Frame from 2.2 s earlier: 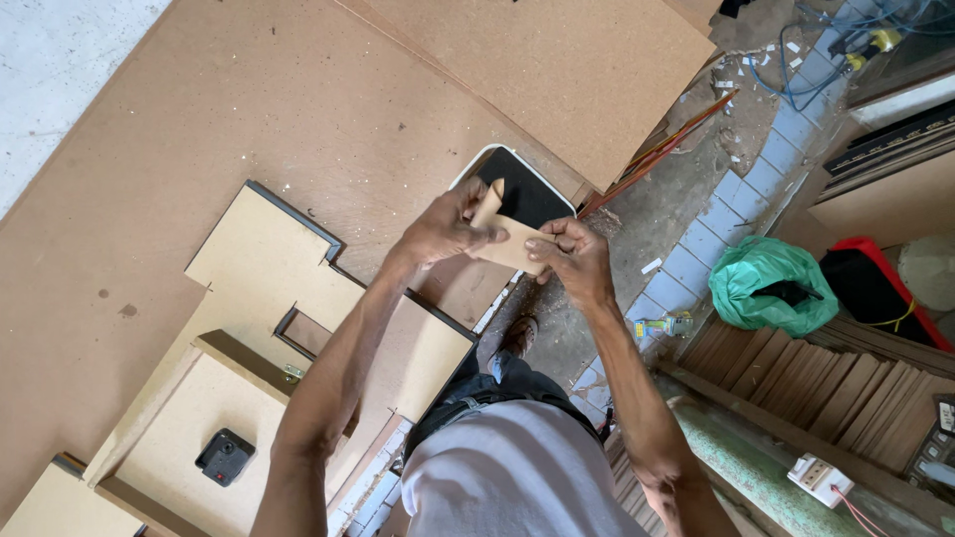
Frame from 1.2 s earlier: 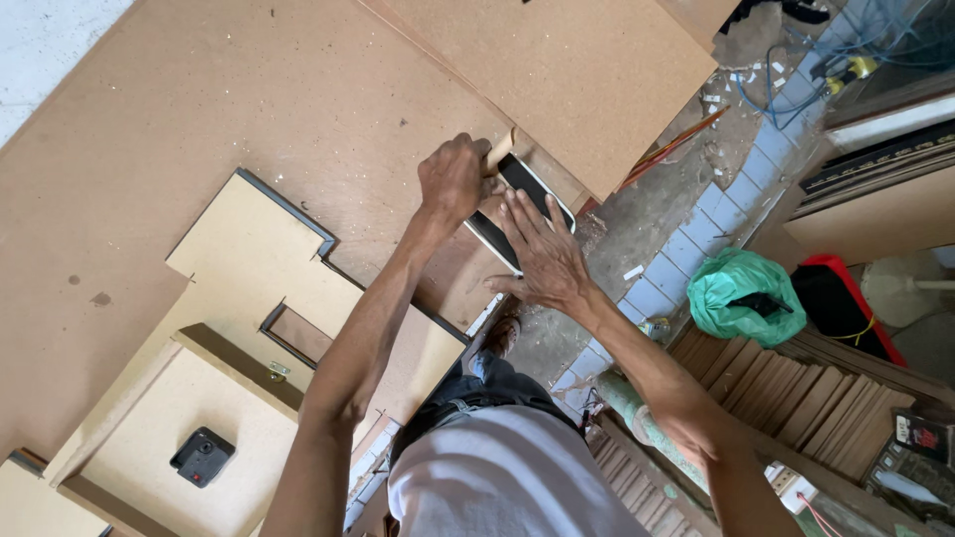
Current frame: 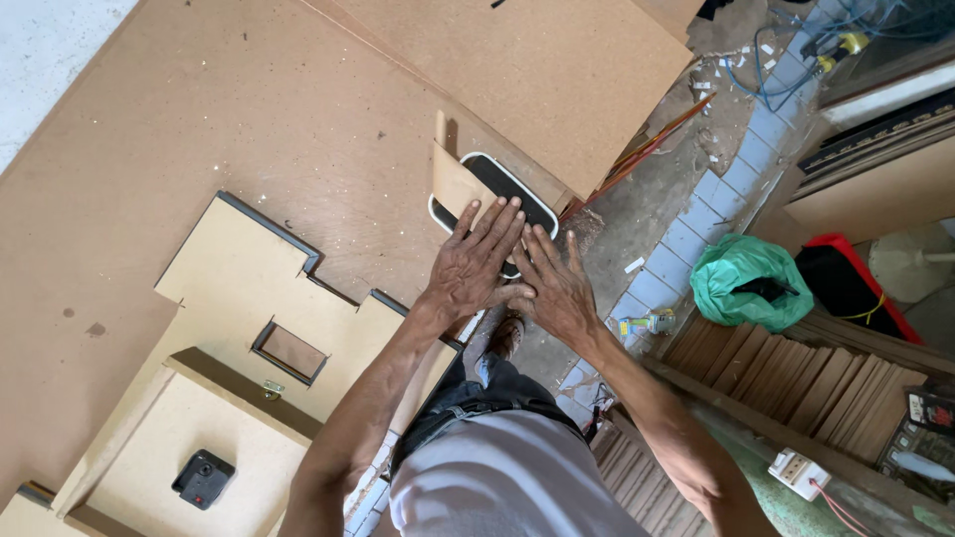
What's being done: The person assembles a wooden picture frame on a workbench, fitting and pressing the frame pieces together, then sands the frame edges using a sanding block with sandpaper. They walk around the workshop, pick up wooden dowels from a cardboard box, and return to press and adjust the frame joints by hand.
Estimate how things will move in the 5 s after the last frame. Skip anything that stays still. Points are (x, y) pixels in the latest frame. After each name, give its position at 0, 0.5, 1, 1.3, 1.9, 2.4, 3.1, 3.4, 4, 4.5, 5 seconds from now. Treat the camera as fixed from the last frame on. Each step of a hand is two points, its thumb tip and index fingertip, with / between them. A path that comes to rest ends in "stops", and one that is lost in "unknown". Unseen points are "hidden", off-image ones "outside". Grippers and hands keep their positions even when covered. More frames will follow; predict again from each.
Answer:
brown paper tape strip: (463, 188) (464, 190) (465, 186) (466, 185) (465, 182) (473, 189) (465, 177) (471, 180) (553, 258) (561, 275) (572, 279)
left hand: (537, 299)/(521, 218) (525, 295)/(516, 209) (518, 293)/(520, 207) (518, 296)/(520, 208) (514, 288)/(521, 206) (516, 273)/(540, 233) (531, 282)/(500, 188) (530, 277)/(517, 197) (527, 275)/(527, 208) (525, 280)/(524, 202) (568, 242)/(518, 190)
right hand: (510, 301)/(515, 241) (532, 267)/(524, 241) (524, 263)/(516, 250) (518, 254)/(515, 244) (521, 249)/(519, 242) (564, 267)/(565, 245) (520, 241)/(539, 240) (525, 242)/(539, 243) (603, 317)/(605, 320) (614, 330)/(617, 336) (615, 320)/(618, 323)

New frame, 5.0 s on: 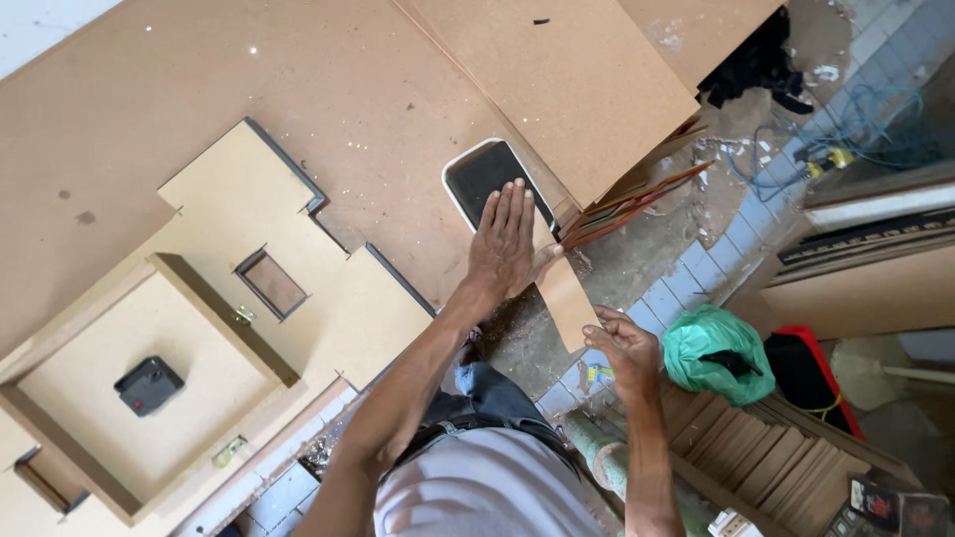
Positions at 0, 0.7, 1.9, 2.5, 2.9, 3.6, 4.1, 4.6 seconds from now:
brown paper tape strip: (558, 286) (561, 242) (537, 250) (563, 282) (570, 271) (316, 419) (274, 401) (273, 403)
left hand: (561, 248)/(525, 193) (552, 232)/(518, 187) (504, 182)/(468, 146) (549, 261)/(522, 204) (556, 238)/(533, 191) (259, 474)/(257, 472) (205, 451)/(189, 465) (193, 458)/(182, 461)
right hand: (590, 335)/(592, 339) (605, 284)/(606, 276) (585, 306)/(589, 306) (604, 345)/(606, 342) (619, 334)/(624, 333) (376, 354)/(383, 347) (345, 336)/(352, 324) (343, 337)/(349, 326)

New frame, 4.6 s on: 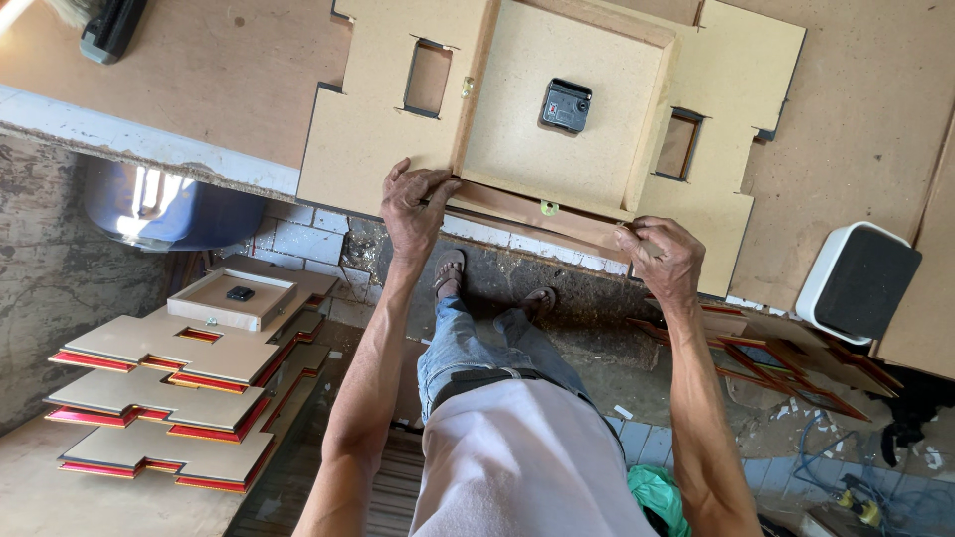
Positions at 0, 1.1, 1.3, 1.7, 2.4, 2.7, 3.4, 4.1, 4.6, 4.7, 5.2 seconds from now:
left hand: (456, 182)/(449, 175) (455, 183)/(447, 181) (456, 182)/(447, 180) (459, 185)/(449, 181) (482, 198)/(487, 163) (448, 192)/(474, 169) (532, 201)/(529, 187) (522, 196)/(522, 182) (535, 193)/(538, 180) (539, 192)/(537, 184) (536, 198)/(528, 185)
right hand: (620, 235)/(630, 233) (622, 228)/(631, 227) (624, 229)/(636, 227) (626, 230)/(674, 205) (576, 226)/(592, 201) (615, 223)/(620, 211) (563, 209)/(567, 195) (570, 202)/(572, 192) (553, 204)/(566, 193) (553, 203)/(569, 194) (581, 217)/(596, 203)

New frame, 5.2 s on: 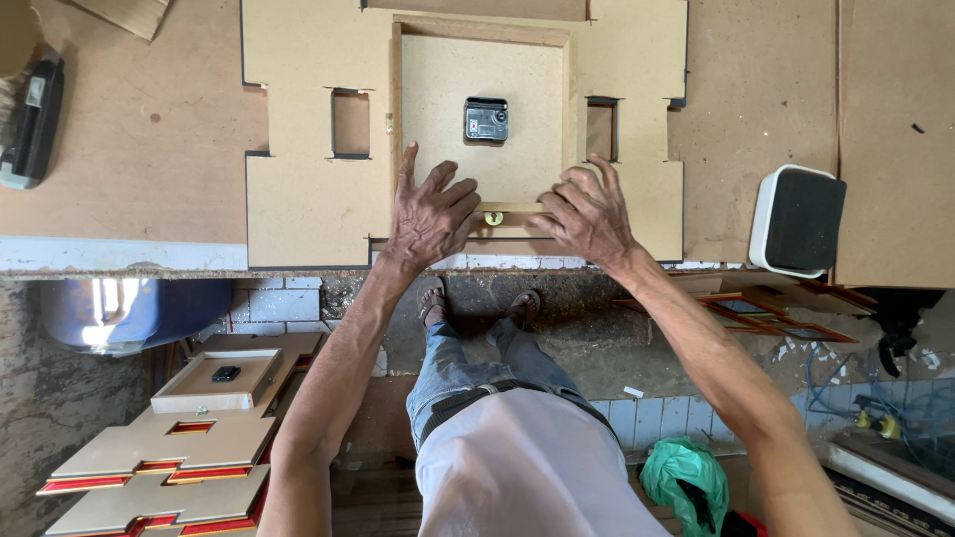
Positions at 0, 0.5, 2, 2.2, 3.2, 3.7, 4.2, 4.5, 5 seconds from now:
brown paper tape strip: (498, 227) (493, 228) (485, 231) (485, 232) (455, 233) (451, 235) (447, 221) (492, 224) (499, 224)
left hand: (482, 211)/(472, 200) (477, 215)/(478, 199) (440, 264)/(435, 229) (459, 262)/(442, 229) (539, 220)/(547, 197) (549, 205)/(534, 208) (518, 201)/(519, 176) (473, 221)/(473, 195) (483, 221)/(483, 197)
right hand: (530, 219)/(540, 202) (504, 209)/(512, 202) (543, 276)/(543, 234) (557, 276)/(557, 237) (552, 242)/(555, 220) (574, 259)/(583, 230) (538, 225)/(554, 186) (533, 216)/(545, 202) (539, 216)/(553, 201)

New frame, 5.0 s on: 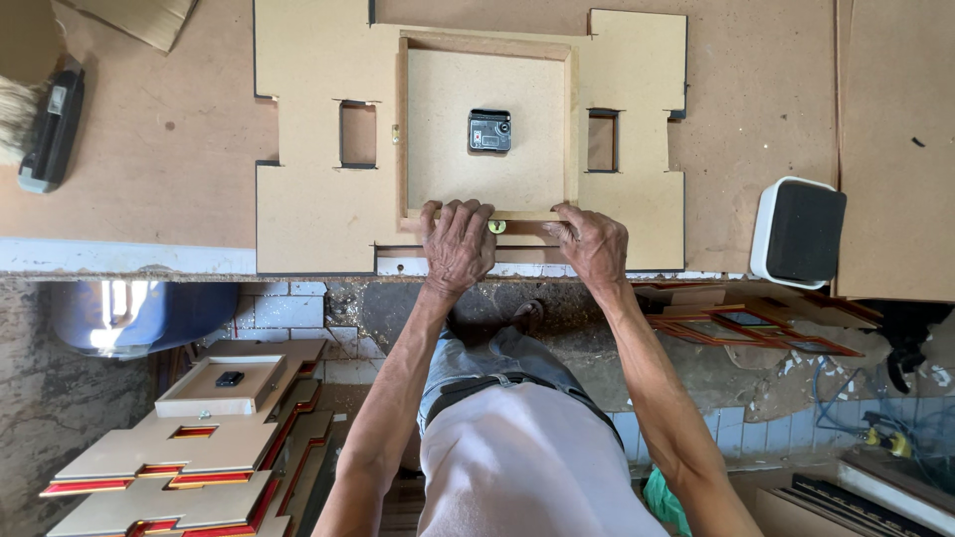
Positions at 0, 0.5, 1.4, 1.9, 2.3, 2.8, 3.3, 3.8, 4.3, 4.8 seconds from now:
brown paper tape strip: (503, 231) (509, 237) (459, 236) (444, 235) (443, 234) (457, 228) hidden hidden hidden hidden
white tray with black sponge pad: (801, 233) (801, 233) (801, 233) (801, 233) (801, 233) (801, 233) (801, 233) (801, 233) (816, 248) (826, 365)
wooden clock picture frame: (488, 131) (488, 131) (488, 131) (488, 131) (488, 131) (478, 129) (491, 104) (495, 86) (549, 108) hidden
left hand: (487, 228)/(488, 205) (498, 230)/(492, 207) (411, 240)/(391, 195) (535, 211)/(519, 215) (525, 221)/(515, 202) (425, 214)/(353, 216) (431, 150)/(362, 124) (453, 60)/(443, 4) (867, 189)/(836, 163) (854, 335)/(811, 307)
right hand: (542, 224)/(556, 209) (546, 226)/(557, 210) (532, 271)/(538, 232) (546, 259)/(543, 238) (536, 267)/(541, 230) (602, 198)/(631, 159) (596, 274)/(619, 255) (551, 368)/(567, 342) (702, 322)/(697, 300) (830, 389)/(793, 350)

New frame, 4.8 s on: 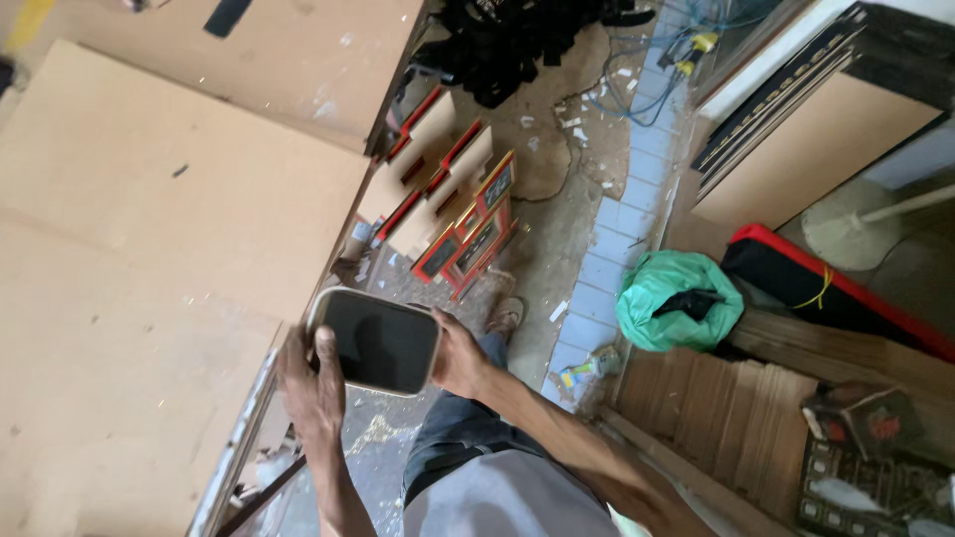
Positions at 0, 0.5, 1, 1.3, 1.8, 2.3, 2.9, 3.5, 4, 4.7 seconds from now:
white tray with black sponge pad: (375, 342) (680, 123) outside outside outside outside outside outside outside outside
bunch of shiny gold trim strips: hidden outside outside outside outside outside outside outside outside (489, 4)
left hand: (324, 329)/(313, 327) (657, 80)/(636, 85) outside outside outside outside outside outside outside outside
right hand: (435, 307)/(398, 310) (736, 150)/(687, 146) outside outside outside outside outside outside outside outside

